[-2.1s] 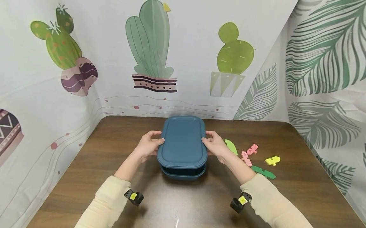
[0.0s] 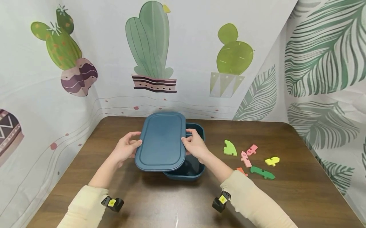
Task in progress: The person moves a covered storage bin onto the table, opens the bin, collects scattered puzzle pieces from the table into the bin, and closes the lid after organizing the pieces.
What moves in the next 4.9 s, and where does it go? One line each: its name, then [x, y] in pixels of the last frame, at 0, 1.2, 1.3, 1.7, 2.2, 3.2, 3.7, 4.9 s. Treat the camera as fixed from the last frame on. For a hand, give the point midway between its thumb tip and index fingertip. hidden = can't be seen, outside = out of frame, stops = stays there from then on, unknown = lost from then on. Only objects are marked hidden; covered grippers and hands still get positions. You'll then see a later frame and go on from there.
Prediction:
dark teal bin lid: [162, 141] [148, 145] [146, 145] [141, 145] [135, 145] [124, 151] [121, 155] [119, 163]
left hand: [142, 137] [128, 141] [127, 141] [121, 143] [114, 143] [105, 148] [102, 151] [100, 158]
right hand: [185, 134] [172, 137] [171, 137] [165, 137] [159, 138] [149, 144] [146, 148] [143, 156]

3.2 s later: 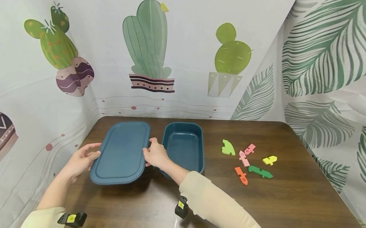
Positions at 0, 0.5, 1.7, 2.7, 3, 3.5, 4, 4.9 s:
dark teal bin lid: [122, 152] [119, 155] [116, 163] [118, 165] [119, 166] [119, 167] stops
left hand: [102, 149] [99, 152] [97, 159] [100, 163] [99, 164] [99, 165] [101, 166] [102, 166]
right hand: [147, 145] [144, 149] [141, 157] [142, 162] [142, 162] stops

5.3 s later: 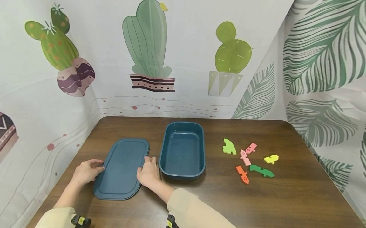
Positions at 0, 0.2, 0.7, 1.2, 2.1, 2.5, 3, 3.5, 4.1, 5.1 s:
left hand: [102, 166] [102, 164] [102, 159] [103, 157] [116, 152] [119, 151] [131, 148] [143, 145] [155, 145] [165, 145]
right hand: [143, 163] [141, 163] [137, 165] [133, 170] [137, 173] [144, 171] [153, 169] [164, 165] [179, 163] [203, 159]

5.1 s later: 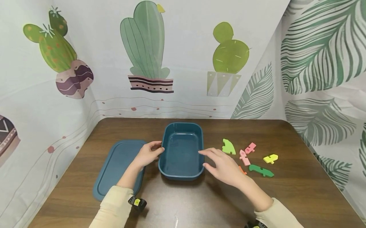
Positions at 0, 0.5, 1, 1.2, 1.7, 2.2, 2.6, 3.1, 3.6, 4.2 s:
right hand: [203, 160] [215, 159] [227, 160] [231, 161] [237, 164] [238, 169] stops

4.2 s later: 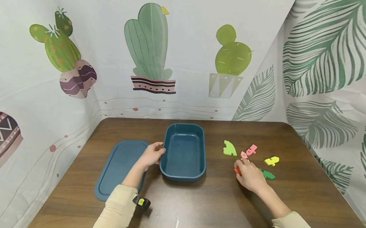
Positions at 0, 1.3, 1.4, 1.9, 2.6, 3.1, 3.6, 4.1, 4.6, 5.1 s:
orange puzzle piece: [239, 172] [235, 162] [234, 161] [230, 156] [224, 149] [215, 149] [206, 151] [198, 152] [192, 154] [187, 154]
right hand: [239, 172] [234, 162] [234, 161] [231, 156] [223, 149] [215, 150] [206, 152] [198, 154] [192, 155] [187, 155]

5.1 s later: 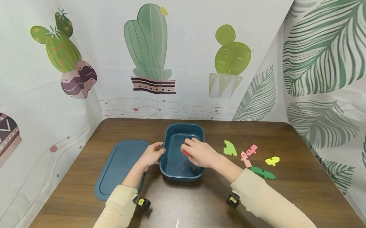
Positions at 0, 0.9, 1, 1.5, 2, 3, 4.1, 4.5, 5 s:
orange puzzle piece: [187, 154] [181, 155] [180, 155] [178, 157] [178, 159] [179, 163] [181, 166] stops
right hand: [187, 155] [182, 156] [182, 157] [179, 159] [178, 160] [178, 162] [175, 158] [180, 156] [192, 157]

